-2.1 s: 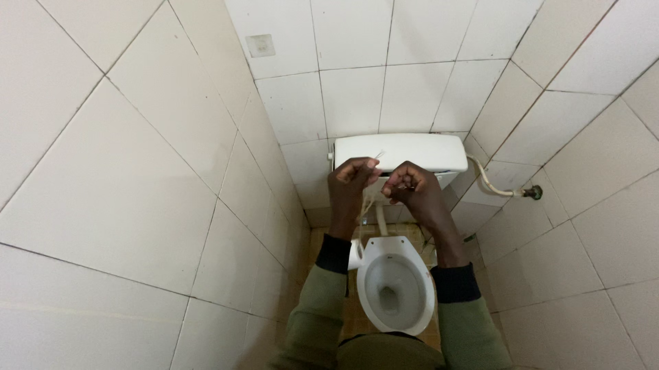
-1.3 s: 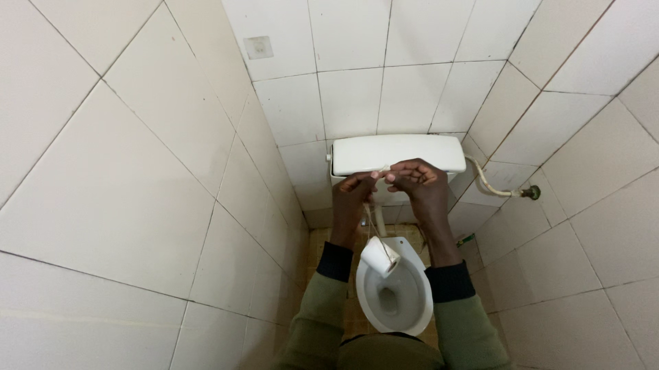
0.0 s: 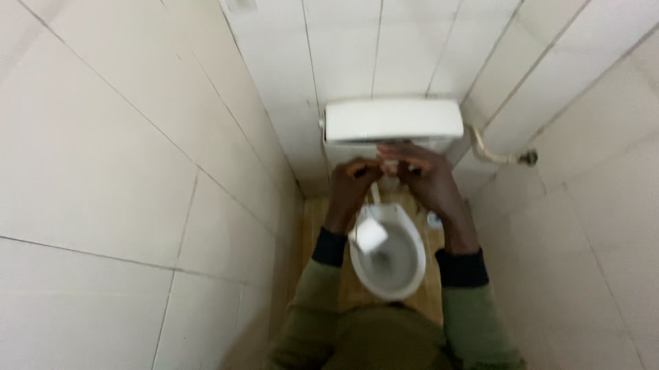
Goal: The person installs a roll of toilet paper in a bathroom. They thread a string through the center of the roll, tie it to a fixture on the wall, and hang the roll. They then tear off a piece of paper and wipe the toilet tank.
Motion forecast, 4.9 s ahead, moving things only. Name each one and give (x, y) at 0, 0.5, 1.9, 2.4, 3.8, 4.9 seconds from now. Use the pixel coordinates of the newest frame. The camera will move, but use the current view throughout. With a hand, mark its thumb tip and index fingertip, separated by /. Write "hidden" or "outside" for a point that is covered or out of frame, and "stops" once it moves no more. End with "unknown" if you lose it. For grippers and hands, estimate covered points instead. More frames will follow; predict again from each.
white toilet paper roll: (370, 235) (356, 238) (358, 234) (347, 233) (348, 209) (356, 224)
beige string: (384, 170) (383, 176) (385, 168) (367, 177) (358, 171) (367, 194)
left hand: (381, 168)/(382, 167) (377, 178)/(379, 174) (372, 178)/(373, 179) (366, 173)/(368, 173) (354, 165)/(356, 155) (371, 179)/(373, 178)
right hand: (391, 168)/(385, 151) (391, 163)/(392, 164) (402, 159)/(403, 148) (372, 174)/(370, 168) (363, 175)/(363, 170) (370, 170)/(370, 168)

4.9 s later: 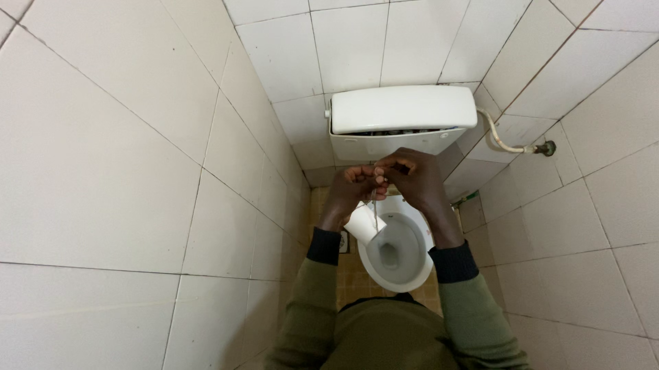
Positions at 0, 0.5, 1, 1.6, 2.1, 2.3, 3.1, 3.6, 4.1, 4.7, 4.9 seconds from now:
white toilet paper roll: (364, 224) (367, 235) (375, 229) (362, 225) (377, 219) (372, 219) (375, 220) (366, 225) (369, 213) (360, 227) (359, 218)
beige string: (376, 193) (379, 195) (375, 187) (378, 174) (381, 174) (381, 163) (381, 164) (377, 162) (374, 183) (391, 164) (392, 165)
left hand: (380, 177)/(382, 175) (378, 174)/(382, 175) (378, 168)/(380, 172) (377, 165)/(377, 164) (379, 163)/(378, 162) (374, 157)/(372, 160) (377, 164)/(379, 167) (370, 161)/(374, 160) (378, 160)/(383, 156) (389, 165)/(390, 171) (387, 170)/(390, 172)
right hand: (380, 169)/(380, 167) (381, 169)/(380, 167) (379, 170)/(379, 169) (381, 163)/(383, 163) (387, 164)/(387, 165) (391, 160)/(395, 156) (382, 161)/(387, 160) (382, 163)/(383, 153) (382, 163)/(382, 157) (393, 153)/(400, 154) (393, 151)/(400, 153)

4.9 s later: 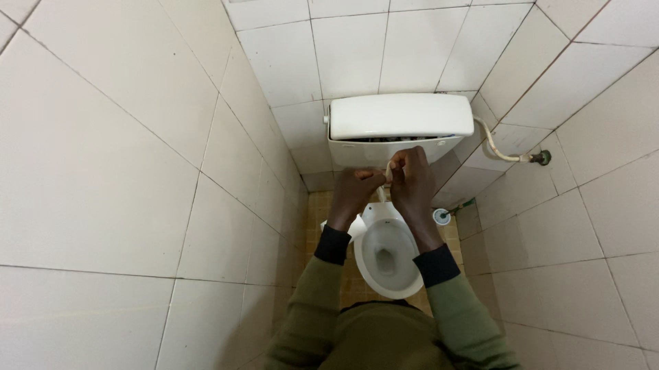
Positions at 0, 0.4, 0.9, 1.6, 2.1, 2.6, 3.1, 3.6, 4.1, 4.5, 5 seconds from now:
white toilet paper roll: (355, 225) (361, 228) (359, 230) (370, 207) (368, 223) (378, 213) (405, 194) (371, 162) (332, 48) outside outside
beige string: (388, 173) (383, 171) (374, 179) (380, 142) (386, 147) (400, 145) (410, 120) (377, 10) outside outside outside
left hand: (384, 177)/(386, 179) (377, 173)/(381, 177) (371, 163)/(374, 158) (365, 142)/(370, 129) (386, 159)/(389, 141) (396, 146)/(386, 152) (392, 122)/(385, 124) (375, 36)/(370, 41) outside outside outside
right hand: (390, 158)/(396, 161) (397, 158)/(396, 156) (388, 168)/(378, 163) (380, 144)/(375, 147) (384, 154)/(390, 147) (395, 146)/(396, 141) (398, 119)/(397, 109) (383, 27)/(385, 10) outside outside outside

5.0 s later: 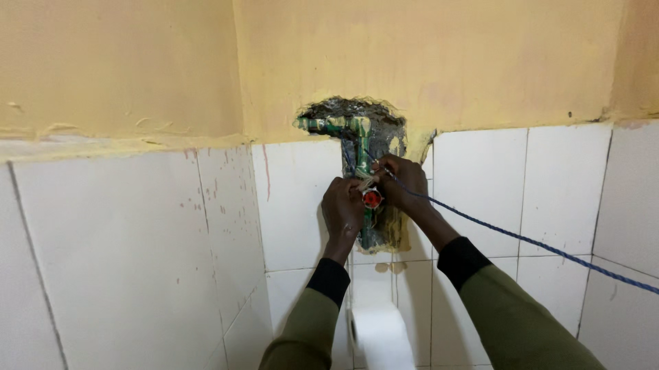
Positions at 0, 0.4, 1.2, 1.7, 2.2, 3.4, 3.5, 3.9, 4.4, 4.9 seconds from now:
white toilet paper roll: (377, 331) (369, 343) (378, 345) (385, 347) (383, 347) (383, 343) (381, 343) (372, 347) (367, 341) (374, 348)
beige string: (369, 184) (370, 208) (358, 315) stops
left hand: (355, 190)/(358, 186) (353, 203)/(356, 198) (342, 353)/(340, 354) outside outside outside outside outside outside outside
right hand: (378, 174)/(377, 169) (380, 183)/(378, 182) (419, 341)/(417, 346) outside outside outside outside outside outside outside

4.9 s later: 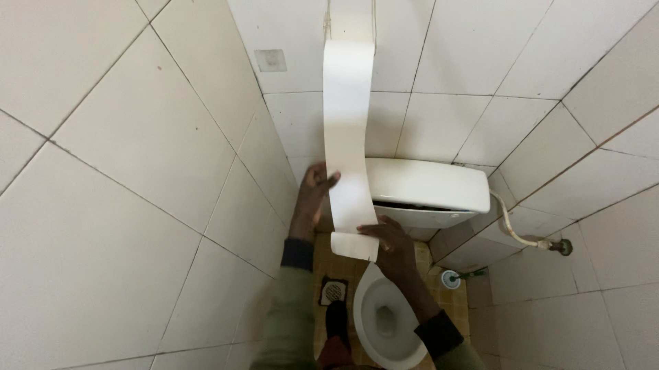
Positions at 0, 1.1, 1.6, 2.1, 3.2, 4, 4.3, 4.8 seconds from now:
piece of white toilet paper: hidden hidden hidden hidden hidden (359, 187) (371, 188) (404, 214)
left hand: (341, 174)/(329, 164) (346, 168)/(353, 165) (346, 186)/(353, 186) (347, 202)/(353, 200) (355, 97)/(358, 113) (338, 109)/(353, 116) (365, 171)/(373, 170) (405, 227)/(405, 214)
right hand: (360, 243)/(361, 227) (365, 125)/(372, 135) (365, 105)/(369, 114) (364, 107)/(369, 109) (352, 133)/(348, 136) (356, 163)/(354, 169) (372, 169)/(374, 167) (419, 201)/(420, 199)

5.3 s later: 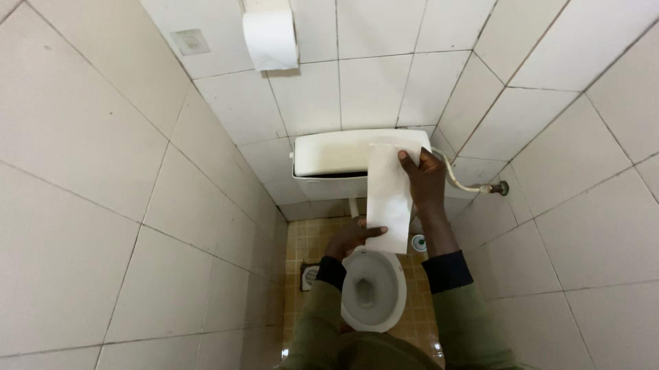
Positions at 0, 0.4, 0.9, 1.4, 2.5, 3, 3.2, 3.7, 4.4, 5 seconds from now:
piece of white toilet paper: (389, 199) (381, 201) (359, 204) (356, 203) (359, 189) (359, 198) (364, 197) (373, 205) stops
left hand: (385, 230)/(385, 228) (370, 207)/(376, 209) (350, 188)/(364, 194) (349, 198)/(357, 194) (354, 195)/(357, 185) (349, 186)/(355, 186) (350, 191)/(358, 188) (359, 198)/(368, 195) (364, 211)/(370, 202) (360, 214)/(361, 202)
right hand: (399, 152)/(398, 155) (389, 172)/(391, 161) (364, 207)/(360, 198) (380, 198)/(379, 194) (358, 204)/(368, 196) (365, 212)/(371, 210) (372, 208)/(378, 192) (381, 202)/(387, 200) (384, 203)/(384, 202) (388, 207)/(391, 203)

